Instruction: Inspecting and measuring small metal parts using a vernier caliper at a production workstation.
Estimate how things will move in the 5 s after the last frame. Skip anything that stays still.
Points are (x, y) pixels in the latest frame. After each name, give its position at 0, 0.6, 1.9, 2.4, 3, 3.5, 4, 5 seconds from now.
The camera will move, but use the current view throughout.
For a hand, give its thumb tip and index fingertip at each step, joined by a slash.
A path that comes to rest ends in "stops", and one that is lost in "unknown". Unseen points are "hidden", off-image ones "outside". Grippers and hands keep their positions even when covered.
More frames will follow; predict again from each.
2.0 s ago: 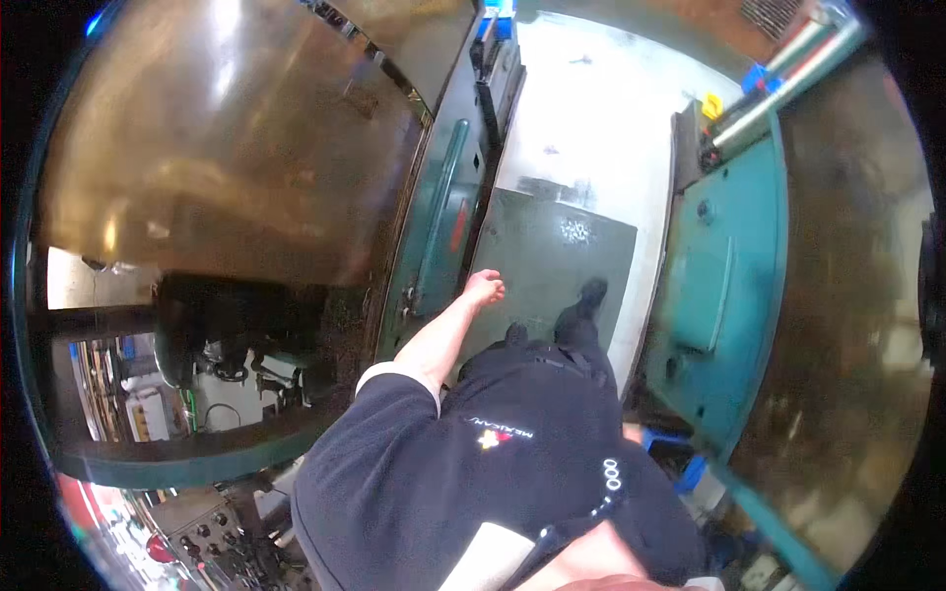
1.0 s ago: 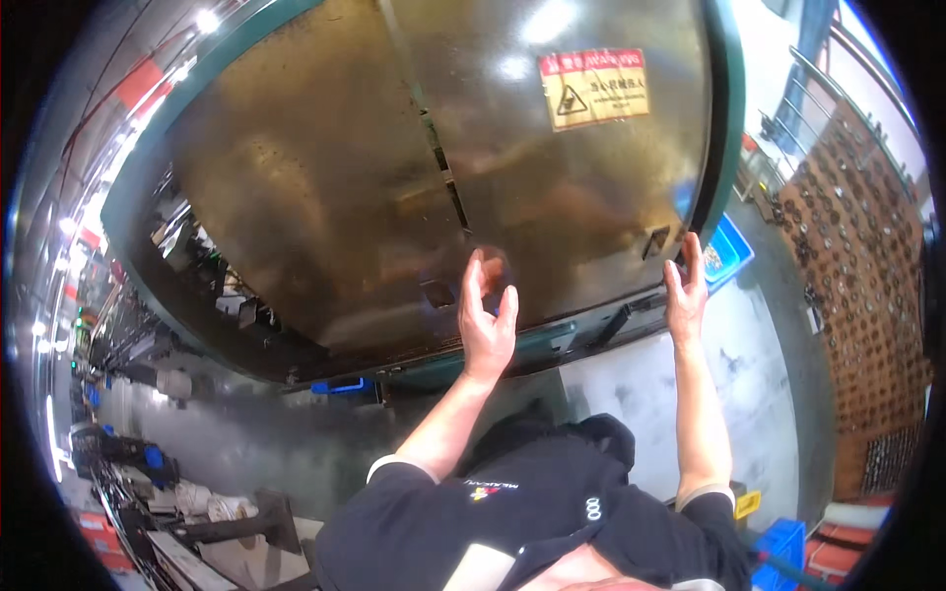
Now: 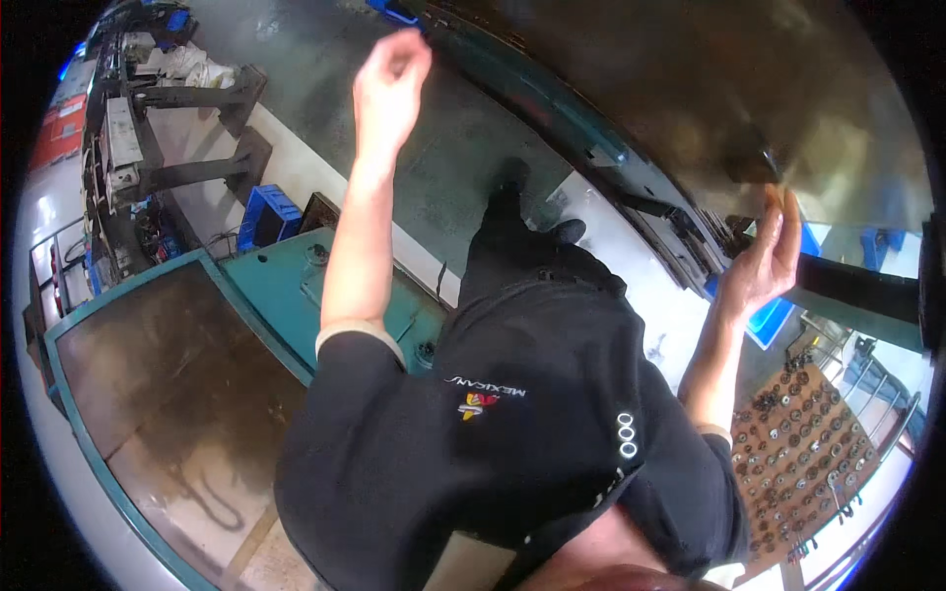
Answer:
translucent brown sliding guard door with warning label: (680, 66) outside hidden hidden hidden hidden hidden hidden
blue perforated plastic basket of small metal parts: hidden (678, 45) (588, 21) (598, 18) (584, 14) (586, 12) (600, 13) (607, 22)
left hand: (422, 56)/(415, 38) (403, 203)/(407, 207) (398, 165)/(402, 166) (415, 197)/(417, 198) (420, 206)/(423, 207) (424, 211)/(425, 210) (427, 201)/(432, 200) (424, 181)/(426, 182)
right hand: (780, 213)/(786, 190) (671, 108)/(686, 79) (615, 50)/(622, 62) (625, 45)/(626, 53) (613, 44)/(623, 45) (617, 48)/(622, 51) (631, 54)/(635, 55) (652, 60)/(650, 76)

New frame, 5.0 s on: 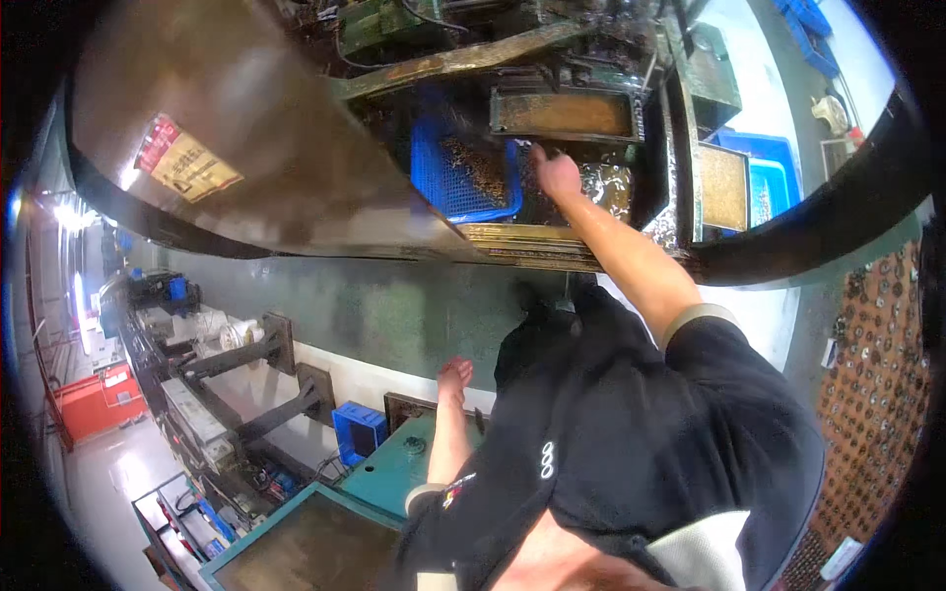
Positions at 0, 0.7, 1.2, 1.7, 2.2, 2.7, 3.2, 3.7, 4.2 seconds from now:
translucent brown sliding guard door with warning label: (244, 148) (274, 181) (267, 155) (324, 207) (388, 325) (507, 329) (694, 257) stops
blue perforated plastic basket of small metal parts: (466, 170) (466, 170) (471, 167) (488, 239) hidden hidden hidden hidden hidden
left hand: (454, 359)/(456, 357) (438, 270)/(411, 245) (441, 268)/(410, 243) (503, 298)/(476, 265) (547, 343)/(533, 309) (568, 336)/(544, 305) (614, 332)/(596, 320) (665, 404)/(661, 401) (661, 371)/(652, 370)
right hand: (536, 148)/(547, 157) (563, 217)/(575, 201) (510, 186)/(519, 190) (564, 201)/(572, 191) (677, 360)/(671, 266) (803, 236)/(806, 213) (742, 217)/(739, 213) (763, 205)/(757, 191) (761, 175)/(758, 174)

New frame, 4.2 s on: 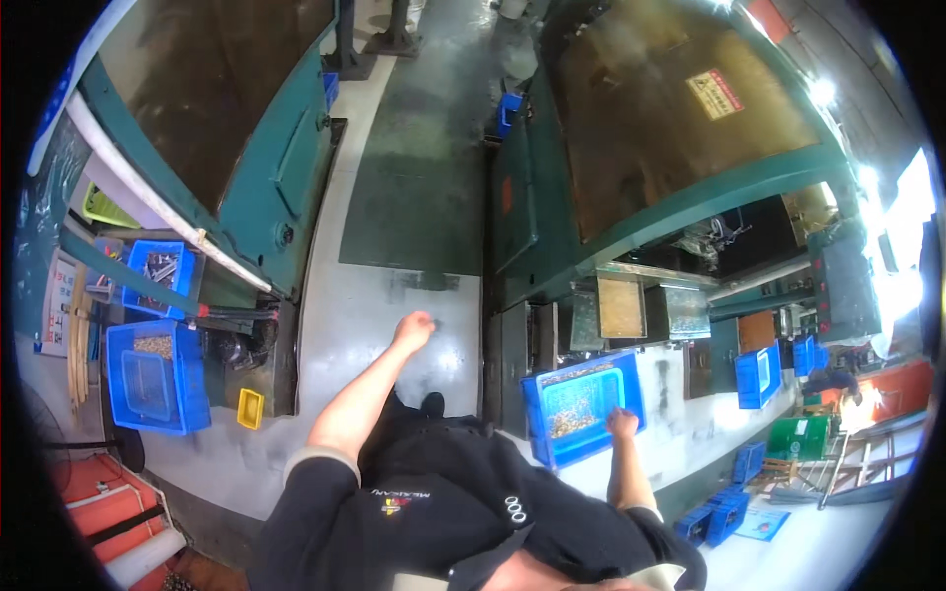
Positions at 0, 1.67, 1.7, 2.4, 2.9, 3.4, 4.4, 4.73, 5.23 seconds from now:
translucent brown sliding guard door with warning label: (673, 126) (664, 110) (667, 110) (656, 122) (645, 125) stops
left hand: (425, 326)/(422, 319) (596, 100)/(594, 95) (597, 103)/(594, 99) (604, 101)/(601, 101) (452, 205)/(446, 207) (334, 375)/(337, 380) (293, 552)/(298, 551) (258, 551)/(262, 549) (229, 554)/(235, 553)
right hand: (608, 404)/(606, 404) (580, 359)/(575, 364) (579, 359)/(574, 364) (573, 350)/(570, 353) (566, 425)/(566, 434) (562, 416)/(559, 410) (482, 392)/(490, 394) (231, 396)/(239, 400) (174, 384)/(178, 368)

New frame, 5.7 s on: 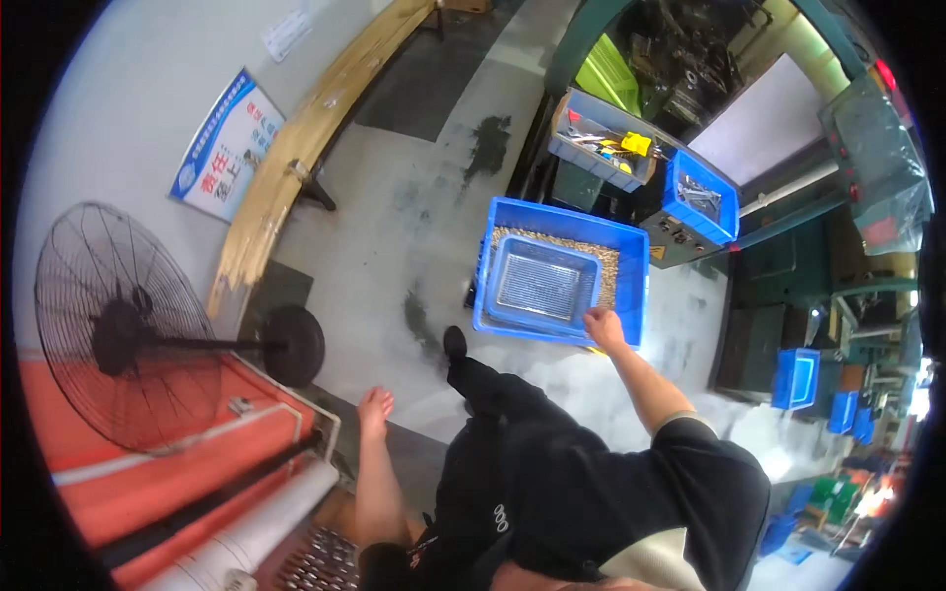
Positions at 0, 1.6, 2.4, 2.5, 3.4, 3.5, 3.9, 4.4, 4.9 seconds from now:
small dark metal hand tool: hidden hidden hidden hidden (648, 61) (648, 61) (650, 84) (652, 93) (653, 96)
left hand: (378, 388)/(380, 387) (370, 127)/(370, 131) (443, 55)/(441, 57) (462, 45)/(461, 48) (602, 32)/(607, 37) (602, 36)/(607, 41) (597, 44)/(601, 49) stops
right hand: (584, 316)/(585, 313) (563, 256)/(570, 284) (506, 167)/(507, 179) (498, 134)/(501, 143) (633, 59)/(639, 66) (640, 69)/(647, 76) (645, 94)/(648, 98) (647, 104)/(648, 107) (645, 105)/(650, 110)

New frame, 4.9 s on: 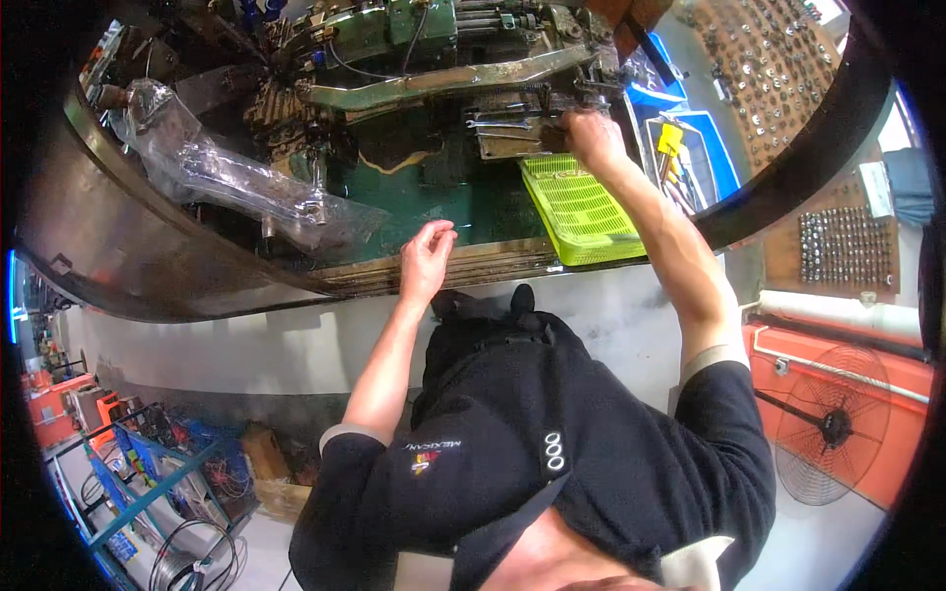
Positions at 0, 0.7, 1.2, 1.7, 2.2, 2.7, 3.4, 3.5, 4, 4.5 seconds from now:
small dark metal hand tool: (559, 126) (562, 125) (573, 127) (575, 129) (634, 163) (673, 349) (745, 289) (753, 275) (771, 226) (789, 239)
left hand: (451, 232)/(450, 225) (451, 234)/(452, 224) (451, 233)/(453, 225) (451, 232)/(453, 224) (468, 246)/(472, 238) (663, 341)/(664, 334) (733, 274)/(731, 282) (730, 245)/(730, 255) (715, 203)/(713, 207) (745, 194)/(741, 198)
right hand: (573, 137)/(574, 129) (571, 134)/(577, 126) (585, 132)/(587, 129) (581, 136)/(585, 129) (631, 175)/(629, 177) (668, 355)/(662, 352) (746, 298)/(740, 298) (751, 280)/(748, 278) (770, 232)/(765, 230) (785, 242)/(782, 245)

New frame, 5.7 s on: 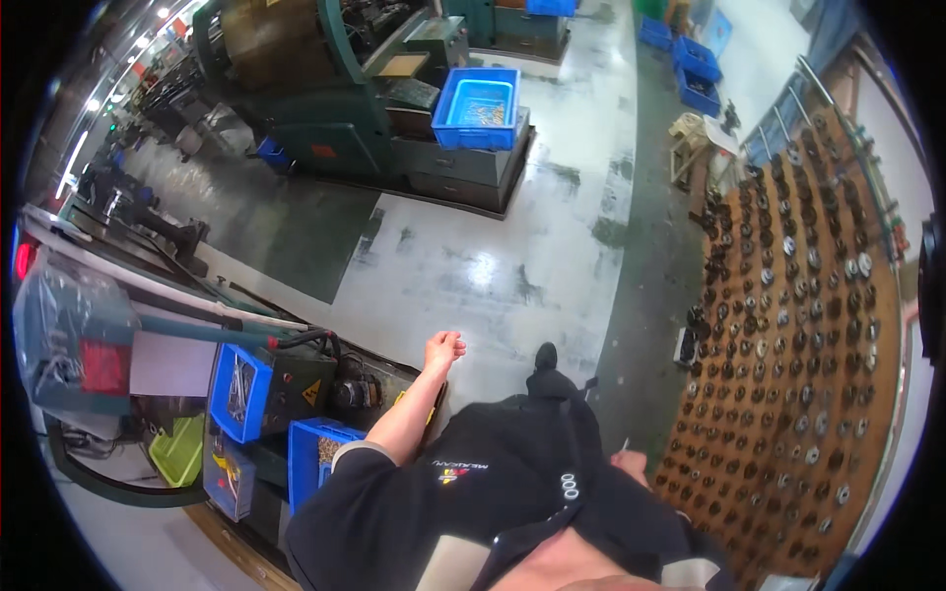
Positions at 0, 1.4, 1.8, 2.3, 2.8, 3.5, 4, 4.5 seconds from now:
translucent brown sliding guard door with warning label: (288, 44) (290, 10) (289, 8) (276, 22) (265, 30) stops
small dark metal hand tool: (624, 446) (410, 59) (342, 32) (345, 33) (338, 29) stops
left hand: (453, 330)/(459, 334) (335, 40)/(310, 35) (327, 42)/(300, 33) (306, 47)/(279, 44) (296, 49)/(271, 44) (290, 49)/(267, 41) (259, 173)/(244, 172) (269, 255)/(269, 263)
right hand: (614, 456)/(612, 463) (414, 66)/(414, 74) (345, 33)/(349, 33) (348, 37)/(349, 35) (388, 34)/(391, 33) (330, 59)/(332, 65) (350, 67)/(344, 69) (332, 62)/(333, 61)

